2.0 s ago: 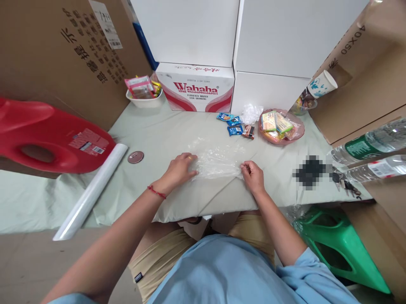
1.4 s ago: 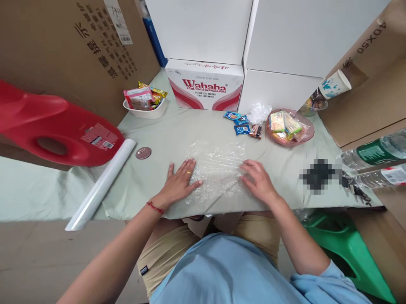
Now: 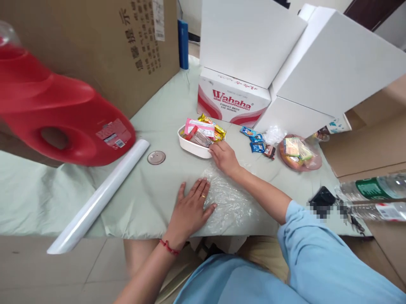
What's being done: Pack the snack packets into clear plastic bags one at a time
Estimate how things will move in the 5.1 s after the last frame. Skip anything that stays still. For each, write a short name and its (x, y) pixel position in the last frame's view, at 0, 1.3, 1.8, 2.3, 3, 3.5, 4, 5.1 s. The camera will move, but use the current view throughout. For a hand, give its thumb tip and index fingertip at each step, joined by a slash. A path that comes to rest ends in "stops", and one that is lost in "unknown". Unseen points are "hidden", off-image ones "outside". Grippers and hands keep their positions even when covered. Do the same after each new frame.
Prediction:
clear plastic wrap sheet: (227, 201) (230, 192) stops
white square bowl: (198, 144) (290, 176) (282, 186) stops
brown snack packet with red ends: (200, 138) (253, 129) (253, 129) (253, 129) (253, 129) (253, 129) (253, 130) (224, 194)
pink snack packet: (200, 127) hidden hidden hidden hidden hidden hidden (257, 132)
yellow snack packet: (216, 131) (241, 139) stops
right hand: (209, 148)/(208, 151) (299, 201)/(291, 200) (301, 173)/(301, 164) (303, 170)/(300, 169) (259, 153)/(256, 152) (237, 154)/(242, 150) (259, 144)/(257, 139) (221, 209)/(213, 191)

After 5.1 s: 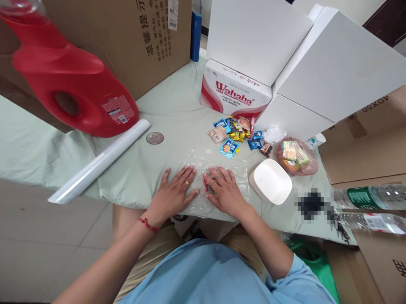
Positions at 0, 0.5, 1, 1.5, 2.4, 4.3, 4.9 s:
brown snack packet with red ends: (211, 181) (226, 178) (213, 182) (218, 184) stops
light blue cracker packet: (229, 148) (229, 148) (229, 148) (229, 148) (229, 148) (234, 145) (237, 143)
right hand: (206, 195)/(202, 176) (225, 184)/(222, 172) (212, 187)/(208, 176) (208, 147)/(213, 137) (241, 124)/(240, 124) (238, 154)/(235, 150) (209, 145)/(209, 134)

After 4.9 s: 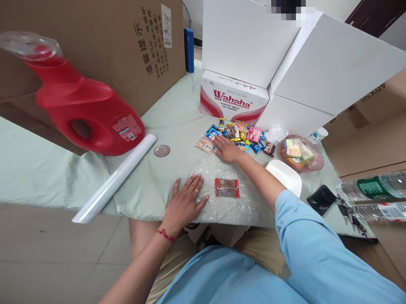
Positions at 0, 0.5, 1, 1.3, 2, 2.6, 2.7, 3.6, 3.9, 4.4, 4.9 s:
narrow dark and yellow snack packet: (237, 151) (237, 151) (237, 151) (237, 151) (237, 151) (234, 154) (235, 154) (241, 154) (242, 151) (224, 185) (223, 183)
blue cracker packet: (213, 133) (221, 146) (218, 148) (218, 148) (218, 148) (218, 148) (218, 148) hidden hidden hidden hidden
pink snack packet: (254, 134) (254, 134) (254, 134) (254, 134) (242, 136) (249, 137) stops
yellow snack packet: (237, 133) (237, 133) (228, 128) (227, 132) stops
right hand: (214, 151)/(213, 140) (226, 161)/(221, 152) (223, 141)/(228, 130) (243, 142)/(242, 138) (240, 151)/(240, 142) (238, 152)/(232, 149) (228, 154)/(222, 149) (247, 151)/(244, 151) (244, 152)/(242, 150) (229, 185)/(225, 182) (226, 191)/(223, 178)

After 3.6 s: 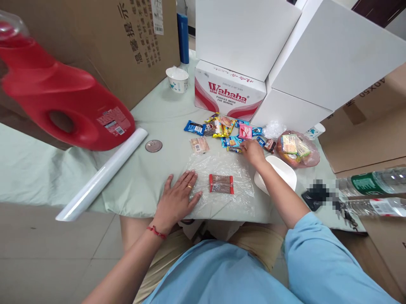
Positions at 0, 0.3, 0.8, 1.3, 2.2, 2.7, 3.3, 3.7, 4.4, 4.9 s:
clear plastic wrap sheet: (222, 184) (222, 184) (222, 184) (222, 184) (222, 184) (220, 185) (214, 173) (217, 173) (222, 172) (220, 177)
narrow dark and yellow snack packet: (235, 149) (237, 146) (218, 179) (217, 178) (221, 176) (221, 176) (221, 176) (221, 176) (221, 172) (217, 172)
left hand: (200, 192)/(200, 174) (202, 194)/(201, 174) (202, 196)/(200, 174) (202, 197)/(200, 175) (189, 203)/(197, 185) (187, 212)/(194, 204) (190, 164)/(188, 170) (213, 198)/(221, 190) (209, 179)/(211, 170) (202, 172)/(203, 168)
right hand: (243, 146)/(239, 146) (240, 148)/(237, 145) (223, 182)/(219, 178) (220, 187)/(217, 174) (240, 209)/(239, 189) (245, 203)/(239, 203) (239, 170)/(239, 172) (238, 171)/(239, 172) (224, 150)/(220, 148) (221, 164)/(225, 171)

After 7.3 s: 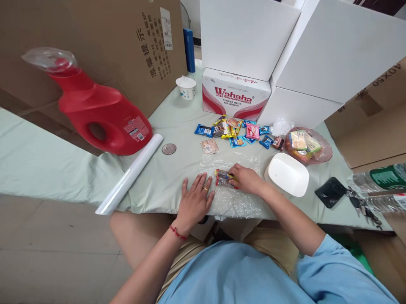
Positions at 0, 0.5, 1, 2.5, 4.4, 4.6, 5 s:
clear plastic wrap sheet: (233, 184) (233, 184) (233, 184) (226, 170) (225, 175) (227, 176) (239, 177)
brown snack packet with red ends: (223, 180) (224, 178) (229, 178) (236, 176) (228, 176) (228, 177) (234, 178)
narrow dark and yellow snack packet: (224, 174) (225, 174) (230, 174) (236, 170) (228, 172) (227, 172) (232, 173)
right hand: (231, 180)/(230, 175) (226, 184)/(225, 173) (232, 183)/(231, 167) (255, 168)/(253, 171) (230, 185)/(221, 181) (229, 185)/(220, 182) (231, 186)/(223, 185)

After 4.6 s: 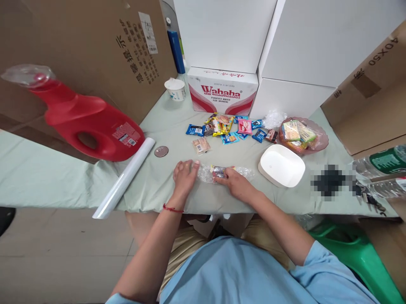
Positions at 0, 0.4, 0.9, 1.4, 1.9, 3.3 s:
clear plastic wrap sheet: (221, 173) (232, 174) (231, 174) (216, 172) (209, 173) (277, 168)
brown snack packet with red ends: (219, 174) (224, 175) (232, 177) (215, 173) (209, 172) (281, 167)
narrow dark and yellow snack packet: (218, 170) (223, 170) (229, 170) hidden hidden (277, 162)
left hand: (196, 166)/(196, 167) (219, 175)/(220, 176) (230, 186)/(230, 172) (228, 188)/(229, 177) (207, 198)/(214, 194) (212, 186)/(212, 181)
right hand: (222, 182)/(213, 180) (224, 183)/(216, 183) (246, 174)/(246, 170) (220, 166)/(221, 164) (198, 173)/(210, 168) (288, 164)/(282, 160)

